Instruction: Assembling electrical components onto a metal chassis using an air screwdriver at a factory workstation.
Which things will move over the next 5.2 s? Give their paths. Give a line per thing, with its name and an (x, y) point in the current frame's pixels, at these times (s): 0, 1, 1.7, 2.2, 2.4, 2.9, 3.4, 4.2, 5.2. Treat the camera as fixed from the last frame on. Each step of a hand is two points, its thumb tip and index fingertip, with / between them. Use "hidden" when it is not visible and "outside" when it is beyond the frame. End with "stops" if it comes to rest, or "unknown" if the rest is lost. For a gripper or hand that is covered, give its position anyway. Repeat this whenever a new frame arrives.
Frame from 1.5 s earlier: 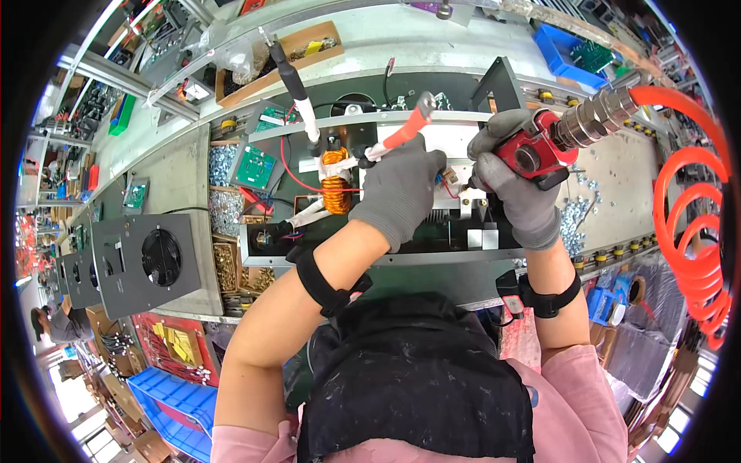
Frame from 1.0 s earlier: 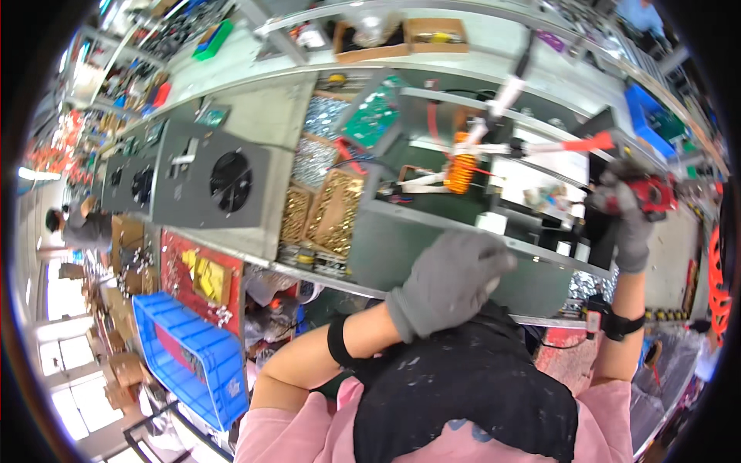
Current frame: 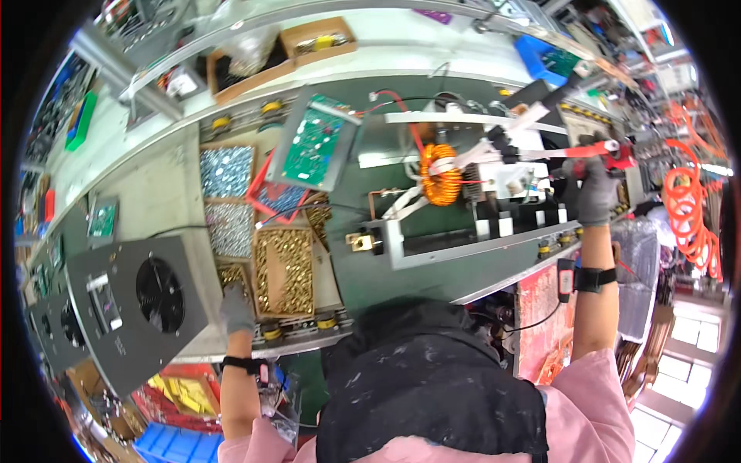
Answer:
red air screwdriver: (611, 156) (603, 159) (612, 164) (606, 154) (613, 159) (612, 152) (612, 152) (645, 212) (668, 283)
left hand: (249, 297)/(240, 285) (242, 294)/(242, 285) (248, 303)/(245, 296) (241, 299)/(240, 294) (247, 292)/(244, 288) (291, 272)/(289, 268) (295, 271)/(289, 264) (310, 275)/(313, 256) (554, 223)/(541, 245)
right hand: (592, 150)/(592, 154) (606, 149)/(599, 150) (599, 152)/(595, 152) (592, 143)/(588, 147) (594, 151)/(587, 147) (591, 150)/(585, 140) (594, 145)/(587, 140) (654, 210)/(653, 176) (663, 295)/(674, 256)

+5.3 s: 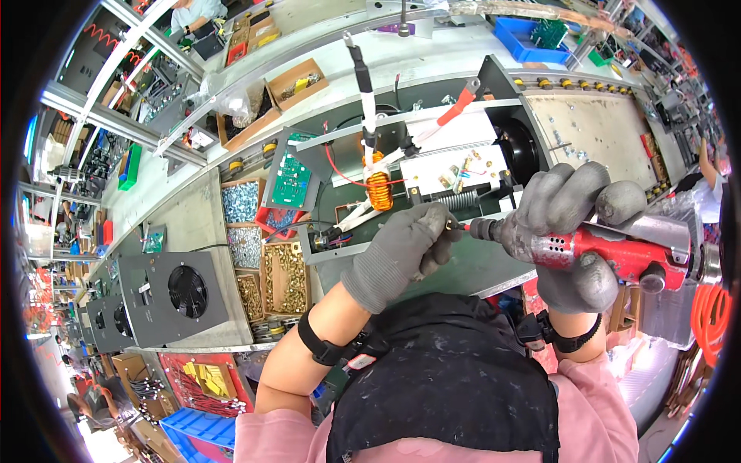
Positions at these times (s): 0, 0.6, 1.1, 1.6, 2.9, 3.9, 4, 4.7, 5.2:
red air screwdriver: (595, 250) (611, 154) (570, 142) (560, 146) (550, 121) (568, 122) (568, 123) (572, 159) (596, 136)
white cable with red sleeve: (455, 109) (435, 94) (407, 122) (448, 166) (464, 151) (451, 136) stops
brass screw: (452, 225) (504, 137) (475, 143) (468, 145) hidden hidden hidden hidden hidden
brass screw: hidden hidden hidden hidden hidden hidden hidden (434, 175) (465, 163)
left hand: (442, 202)/(453, 237) (440, 110)/(419, 110) (400, 129)/(391, 119) (439, 176)/(432, 174) (448, 148)/(447, 149) (424, 140)/(436, 138) (423, 144)/(435, 142) (424, 144)/(453, 173) (473, 127)/(480, 155)
right hand: (586, 272)/(604, 197) (621, 166)/(624, 120) (570, 142)/(572, 112) (561, 146)/(563, 116) (515, 122)/(522, 92) (596, 142)/(587, 67) (592, 148)/(587, 70) (578, 172)/(574, 84) (612, 158)/(607, 92)

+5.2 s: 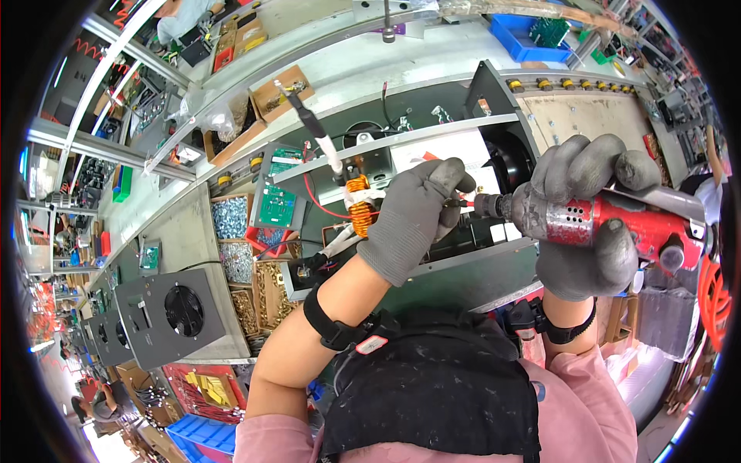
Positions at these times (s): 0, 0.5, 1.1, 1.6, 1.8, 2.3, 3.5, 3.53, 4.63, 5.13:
red air screwdriver: (602, 220) (629, 206) (631, 208) (624, 196) (630, 211) (600, 202) (568, 165) (568, 165) (522, 175) (512, 223)
white cable with red sleeve: (432, 156) (432, 156) (440, 163) (441, 163) (448, 166) stops
white cable with black sleeve: (310, 120) (310, 120) (310, 120) (310, 120) (310, 120) (277, 130) (423, 175) (423, 175) (428, 185) (430, 188)
brass screw: (449, 203) (494, 175) (505, 181) (504, 173) (505, 185) (468, 185) (469, 167) (469, 168) (435, 178) (430, 184)
left hand: (459, 162)/(468, 191) (455, 207)/(426, 197) (432, 153)/(405, 122) (423, 144)/(412, 126) (435, 177)/(445, 141) (281, 138)/(286, 133) (416, 177)/(415, 166) (417, 177)/(415, 166) (413, 177)/(412, 173) (413, 177)/(406, 175)
right hand: (616, 250)/(628, 161) (640, 222)/(634, 139) (646, 217)/(650, 157) (640, 207)/(636, 150) (643, 225)/(644, 166) (616, 225)/(628, 158) (588, 166)/(583, 124) (588, 167)/(582, 125) (525, 196)/(524, 147) (509, 242)/(525, 197)

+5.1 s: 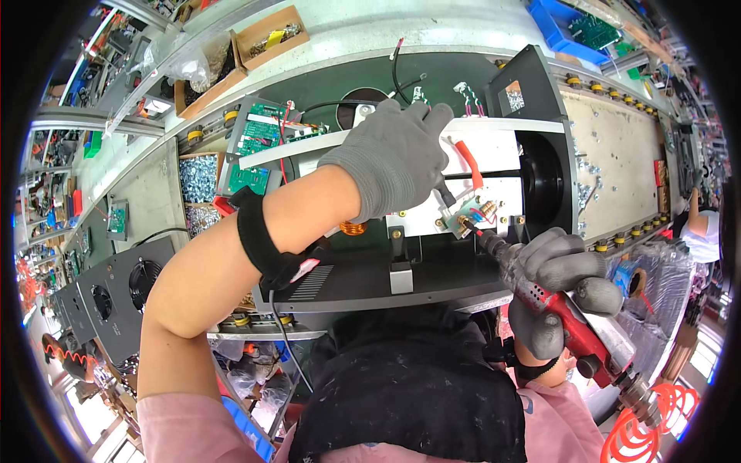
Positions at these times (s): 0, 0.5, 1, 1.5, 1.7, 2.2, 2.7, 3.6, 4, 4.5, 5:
red air screwdriver: (558, 313) (579, 256) (571, 229) (560, 222) (560, 221) (593, 218) (591, 192) (590, 230) (563, 268) (568, 237) (592, 217)
left hand: (423, 170)/(415, 164) (434, 168)/(425, 161) (443, 173)/(449, 153) (441, 188)/(459, 146) (442, 185)/(461, 149) (437, 187)/(461, 151) (439, 186)/(463, 149) (437, 184)/(465, 153) (442, 186)/(466, 152) (432, 182)/(452, 138) (212, 233)/(211, 228)
right hand: (546, 334)/(584, 287) (519, 238)/(559, 179) (507, 212)/(527, 184) (494, 218)/(513, 163) (503, 226)/(520, 157) (544, 209)/(566, 158) (544, 185)/(556, 151) (570, 242)/(581, 162) (527, 285)/(539, 239) (523, 259)/(536, 201) (579, 225)/(582, 155)

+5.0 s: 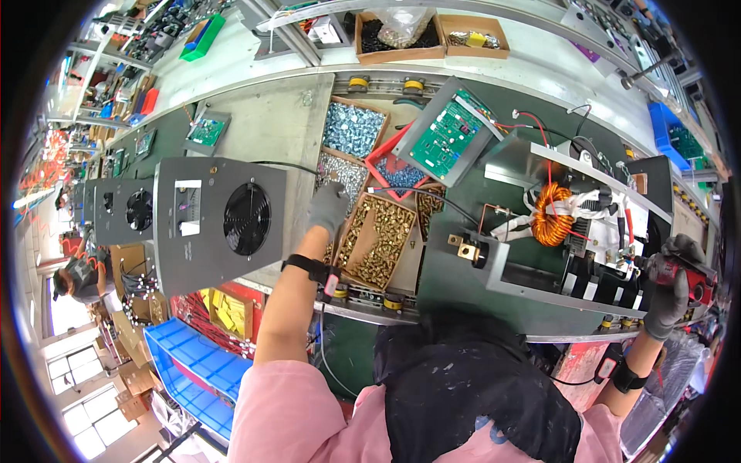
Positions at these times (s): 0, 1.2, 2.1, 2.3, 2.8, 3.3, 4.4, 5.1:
red air screwdriver: (685, 278) (664, 383) (637, 454) (624, 454) (474, 462) (232, 394) hidden (714, 263)
yellow insulating plate: hidden hidden hidden hidden hidden hidden (641, 259) (634, 233)
left hand: (345, 190)/(342, 185) (384, 172)/(394, 167) (543, 287)/(544, 300) (525, 304)/(527, 307) (388, 303)/(406, 314) (253, 318)/(258, 312) (637, 252)/(619, 245) (623, 247)/(627, 216)
right hand: (681, 280)/(688, 245) (662, 405)/(690, 373) unknown

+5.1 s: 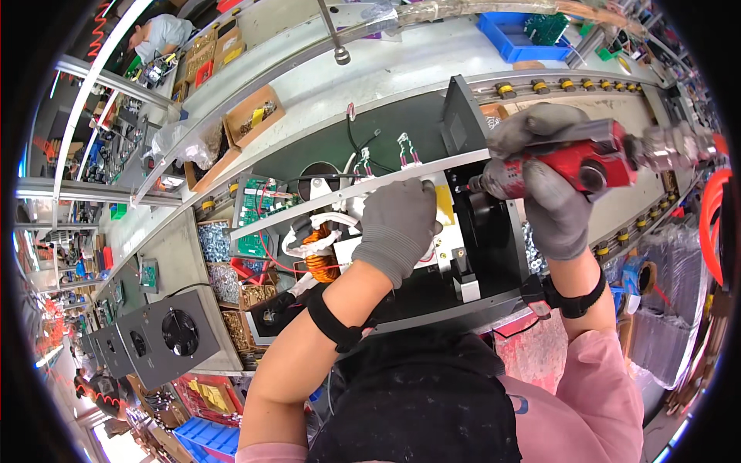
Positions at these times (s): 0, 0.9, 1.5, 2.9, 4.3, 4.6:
red air screwdriver: (562, 166) (565, 213) (568, 282) (510, 225) (478, 204) (477, 202)
left hand: (435, 227)/(423, 190) (433, 218)/(415, 198) (425, 199)/(437, 218) (421, 259)/(406, 275) (396, 262)/(408, 250) (389, 222)/(404, 219)
right hand: (537, 175)/(537, 117) (518, 219)/(532, 144) (573, 296)/(603, 204) (480, 229)/(499, 175) (435, 206)/(438, 178) (435, 210)/(439, 170)

